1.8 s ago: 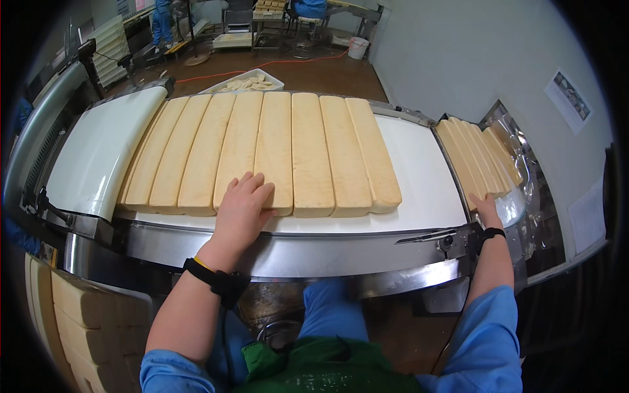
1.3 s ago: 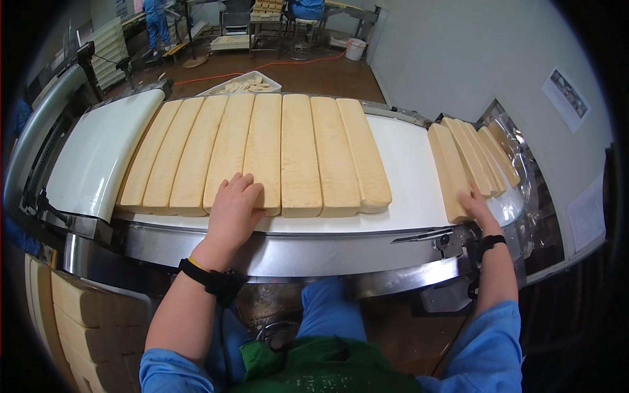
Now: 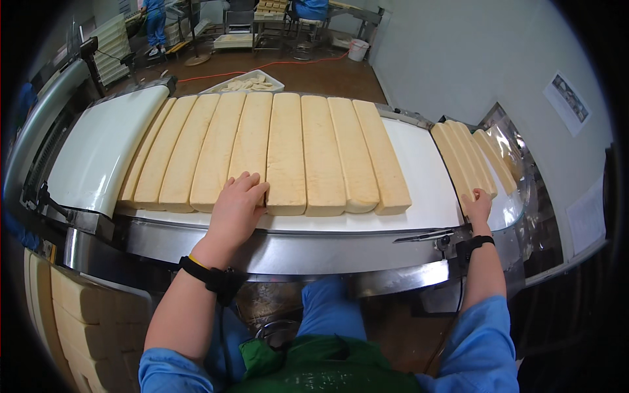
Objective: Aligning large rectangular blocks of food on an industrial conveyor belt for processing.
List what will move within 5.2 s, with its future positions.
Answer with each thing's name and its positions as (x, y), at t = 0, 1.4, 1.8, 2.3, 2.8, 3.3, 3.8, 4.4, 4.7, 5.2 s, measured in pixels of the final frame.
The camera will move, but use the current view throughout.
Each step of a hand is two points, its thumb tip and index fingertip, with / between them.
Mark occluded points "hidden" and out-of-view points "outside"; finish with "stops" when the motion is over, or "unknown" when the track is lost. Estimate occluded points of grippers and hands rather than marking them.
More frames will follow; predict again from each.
long pale bread loaf: (455, 167) (372, 152) stops
long pale bread loaf: hidden (456, 164) (454, 171) (405, 156) (388, 153) stops
long pale bread loaf: hidden hidden hidden (464, 163) (460, 163) (457, 168) (408, 153) (326, 190) stops
left hand: (261, 210)/(267, 187) (268, 211)/(273, 185) (266, 208)/(268, 188) (276, 210)/(278, 186) (272, 211)/(271, 190) (268, 207)/(267, 194) (264, 202)/(262, 191) (230, 222)/(228, 212) (199, 236)/(196, 220) (183, 236)/(176, 217)
right hand: (463, 199)/(480, 189) (460, 192)/(475, 186) (468, 191)/(468, 194) (406, 189)/(412, 164) (464, 193)/(479, 187) (461, 193)/(468, 182) (421, 186)/(424, 166) (342, 326)/(324, 314) (344, 330)/(328, 321) (344, 329)/(328, 319)

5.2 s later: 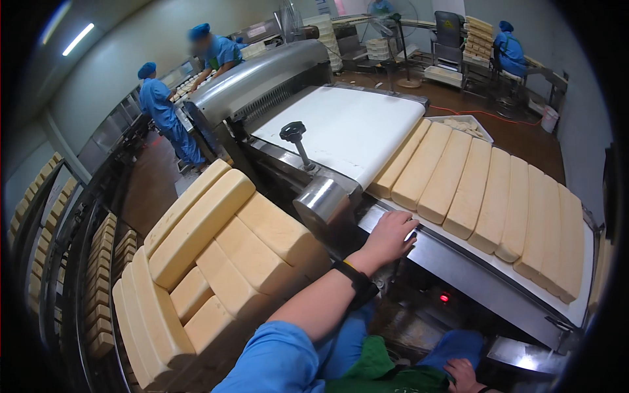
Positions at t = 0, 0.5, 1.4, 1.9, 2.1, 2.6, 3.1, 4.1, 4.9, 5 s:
long pale bread loaf: hidden hidden hidden hidden hidden hidden hidden (593, 271) (580, 242) (581, 243)
left hand: (414, 239)/(417, 222) (414, 240)/(417, 224) (420, 240)/(423, 229) (430, 246)/(433, 236) (430, 247)/(433, 237) (434, 247)/(437, 237) (437, 247)/(438, 239) (470, 243)/(480, 232) stops

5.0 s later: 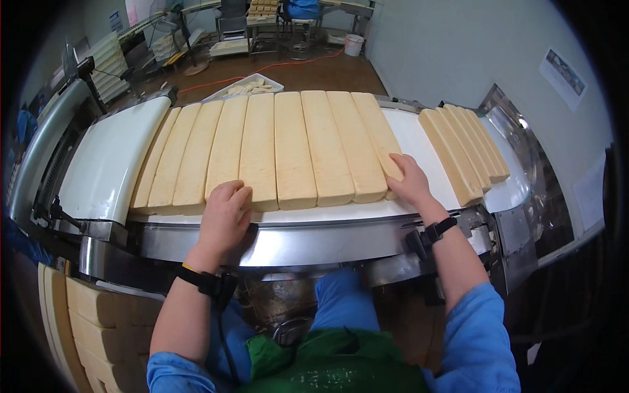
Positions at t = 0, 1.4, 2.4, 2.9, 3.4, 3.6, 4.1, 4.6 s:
long pale bread loaf: (380, 143) (340, 144) stops
long pale bread loaf: (450, 156) (413, 149) (372, 143) stops
long pale bread loaf: hidden (450, 150) (440, 148) (424, 152) (393, 140) stops
long pale bread loaf: hidden hidden (452, 149) (452, 149) (452, 149) (445, 151) (434, 151) (409, 142)
left hand: (247, 212)/(249, 190) (238, 212)/(237, 189) stops
right hand: (390, 182)/(397, 157) (430, 187)/(447, 168) (449, 182)/(464, 170) (439, 179)/(449, 167) (433, 177)/(440, 157) (453, 186)/(470, 170) (438, 182)/(450, 167) (449, 172)/(462, 157)

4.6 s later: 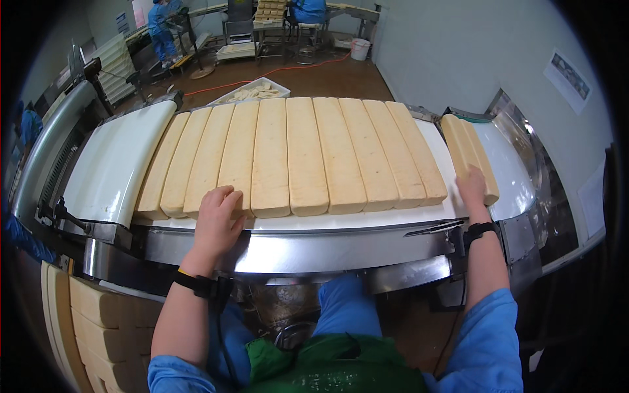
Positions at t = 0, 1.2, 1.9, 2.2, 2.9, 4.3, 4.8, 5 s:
long pale bread loaf: (460, 154) (427, 153) (427, 153) (427, 153) (427, 153) hidden hidden hidden
long pale bread loaf: (479, 159) (468, 157) (471, 163) (441, 154) (358, 159) hidden hidden hidden
left hand: (240, 218)/(239, 194) (235, 217)/(232, 191) (234, 217)/(229, 189) (236, 216)/(230, 189) (187, 298)/(182, 279) (235, 358)/(225, 342) (240, 373)/(230, 356) (238, 374)/(232, 365)
right hand: (454, 179)/(466, 164) (463, 182)/(469, 171) (474, 190)/(481, 189) (454, 197)/(457, 181) (344, 321)/(338, 307) (334, 309)/(333, 301) (331, 312)/(330, 304) (330, 313)/(328, 304)

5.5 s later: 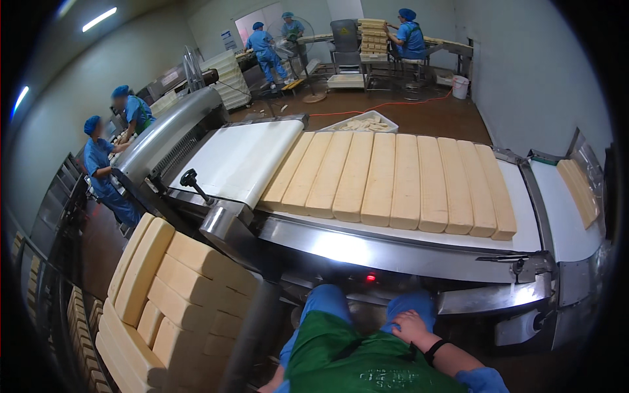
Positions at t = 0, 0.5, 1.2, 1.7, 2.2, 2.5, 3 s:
left hand: (296, 362)/(294, 360) (301, 351)/(299, 347) (278, 376)/(276, 372) (285, 387)/(282, 377) (284, 390)/(285, 378) outside/(278, 377) outside/(275, 377)

